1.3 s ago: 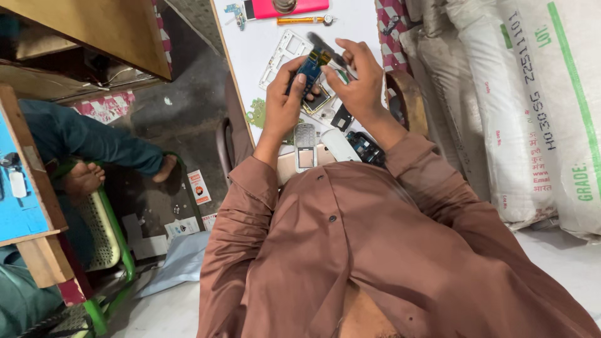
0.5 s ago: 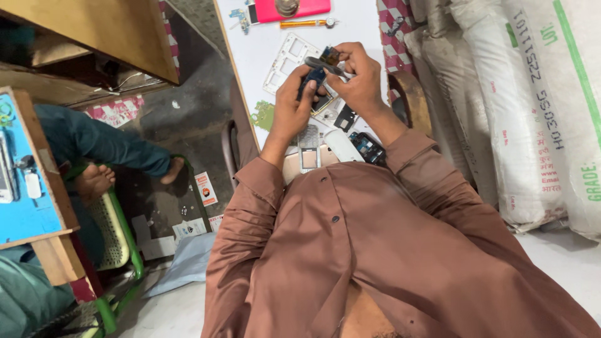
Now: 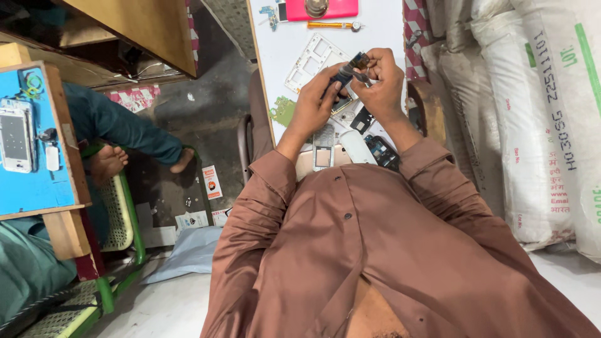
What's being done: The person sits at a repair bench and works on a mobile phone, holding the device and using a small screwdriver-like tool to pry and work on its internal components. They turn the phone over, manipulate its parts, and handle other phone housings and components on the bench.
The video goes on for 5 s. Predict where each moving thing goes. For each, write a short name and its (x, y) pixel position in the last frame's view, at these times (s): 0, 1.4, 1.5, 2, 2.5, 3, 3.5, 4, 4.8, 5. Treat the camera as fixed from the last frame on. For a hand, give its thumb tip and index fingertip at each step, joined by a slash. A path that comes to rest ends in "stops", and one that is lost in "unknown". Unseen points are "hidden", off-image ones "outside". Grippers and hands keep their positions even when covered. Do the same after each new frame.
blue phone circuit board: (345, 74) (331, 103) (332, 106) (336, 113) (338, 112) (347, 116) (350, 115) (341, 112) stops
small dark metal hand tool: (357, 76) (345, 104) (346, 108) (348, 118) (352, 116) (357, 118) (358, 118) (356, 115) stops
left hand: (338, 84)/(345, 65) (336, 116)/(340, 86) (338, 121)/(342, 91) (341, 127)/(347, 99) (342, 124)/(347, 98) (348, 127)/(357, 101) (349, 124)/(359, 99) (344, 118)/(349, 93) (352, 131)/(353, 100) (353, 133)/(354, 99)
right hand: (351, 67)/(364, 54) (331, 92)/(339, 83) (331, 96)/(338, 86) (334, 104)/(339, 95) (337, 101)/(345, 93) (346, 104)/(355, 104) (349, 99)/(359, 100) (342, 98)/(351, 90) (339, 99)/(346, 92) (337, 97)/(344, 90)

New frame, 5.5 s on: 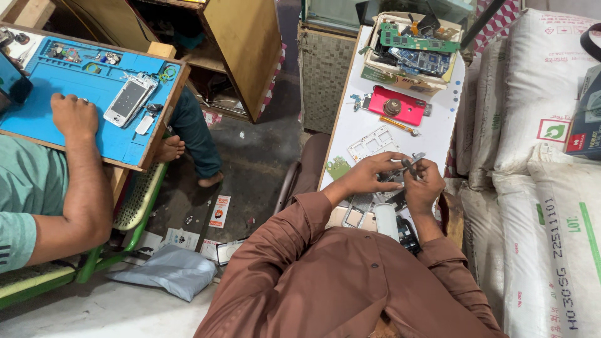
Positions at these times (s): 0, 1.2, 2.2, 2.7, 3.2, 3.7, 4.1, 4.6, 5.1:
blue phone circuit board: (402, 167) (400, 166) (409, 164) (413, 166) stops
small dark metal hand tool: (412, 170) (413, 167) (426, 166) (430, 168) (436, 167) (433, 170) (429, 169) stops
left hand: (401, 188)/(412, 164) (399, 179)/(408, 161) (403, 179)/(418, 157) (406, 182)/(423, 156) (411, 183)/(428, 157) (410, 184)/(427, 160) (411, 182)/(423, 161) (408, 178)/(420, 154) (409, 182)/(420, 161)
right hand: (405, 151)/(413, 149) (407, 151)/(413, 147) (417, 147)/(422, 144) (422, 148)/(425, 148) (425, 149)/(426, 156) (423, 151)/(428, 150) stops

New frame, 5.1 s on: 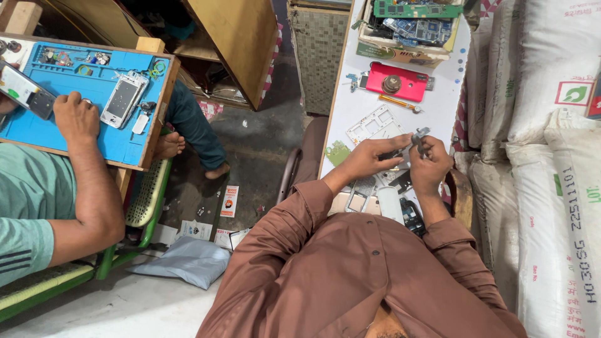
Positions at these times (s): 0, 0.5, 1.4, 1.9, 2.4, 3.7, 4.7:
blue phone circuit board: (407, 146) (408, 146) (411, 139) (413, 134) (414, 138) (406, 123) (410, 129)
small dark metal hand tool: (420, 146) (420, 147) (422, 141) (424, 139) (427, 146) (438, 139) (422, 139)
left hand: (404, 161)/(415, 137) (405, 162)/(416, 139) (411, 151)/(418, 130) (407, 138)/(416, 127) (410, 137)/(414, 126) (393, 124)/(397, 118) (403, 144)/(402, 131)
right hand: (412, 127)/(419, 123) (412, 128)/(421, 123) (416, 121)/(427, 118) (417, 121)/(427, 117) (420, 129)/(431, 125) (428, 123)/(435, 118) (415, 133)/(422, 119)

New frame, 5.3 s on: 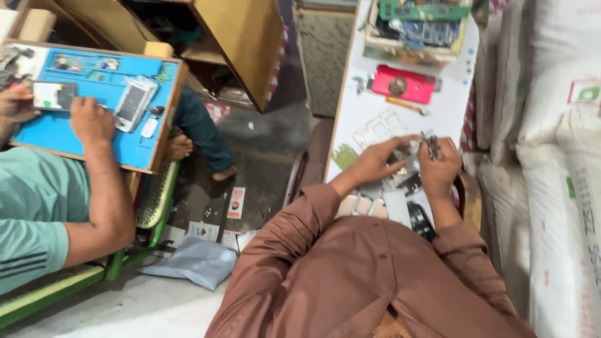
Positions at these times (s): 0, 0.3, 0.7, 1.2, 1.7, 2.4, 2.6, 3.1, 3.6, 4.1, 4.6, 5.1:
blue phone circuit board: (413, 148) (409, 160) (405, 164) (406, 159) (404, 156) (400, 151) (394, 149) (404, 150) (404, 151) (407, 159) (404, 152) (402, 151)
small dark metal hand tool: (432, 147) (426, 158) (423, 162) (420, 161) (415, 158) (421, 168) (423, 166) (423, 155) (418, 150) (418, 158) (426, 155) (420, 153)
left hand: (411, 163)/(420, 132) (406, 177)/(418, 146) (404, 172)/(408, 156) (402, 159)/(407, 152) (398, 154)/(404, 147) (391, 145)/(398, 140) (385, 143)/(390, 139) (399, 156)/(404, 144) (402, 166)/(409, 143) (405, 172)/(415, 151) (394, 159)/(404, 141) (400, 163)/(408, 140)
right hand: (421, 134)/(426, 138) (416, 151)/(422, 152) (415, 156)/(421, 157) (414, 156)/(420, 156) (411, 154)/(416, 153) (416, 160)/(421, 157) (417, 158)/(422, 158) (417, 154)/(420, 146) (415, 149)/(418, 149) (415, 154)/(423, 153) (421, 147)/(425, 148) (414, 146)/(419, 141)

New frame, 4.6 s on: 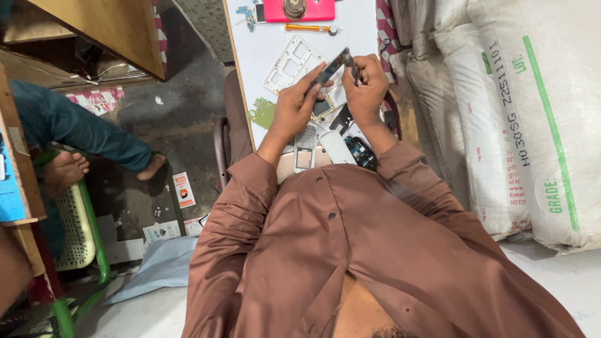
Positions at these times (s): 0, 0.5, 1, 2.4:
blue phone circuit board: (329, 72) (326, 71) (321, 73) (306, 56)
small dark metal hand tool: (353, 68) (346, 67) (339, 56) (364, 60)
left hand: (320, 84)/(325, 58) (328, 87)/(328, 56) (329, 92)/(329, 49) (293, 54)/(297, 37)
right hand: (344, 59)/(349, 60) (337, 61)/(341, 52) (330, 53)/(336, 49) (343, 49)/(347, 53)

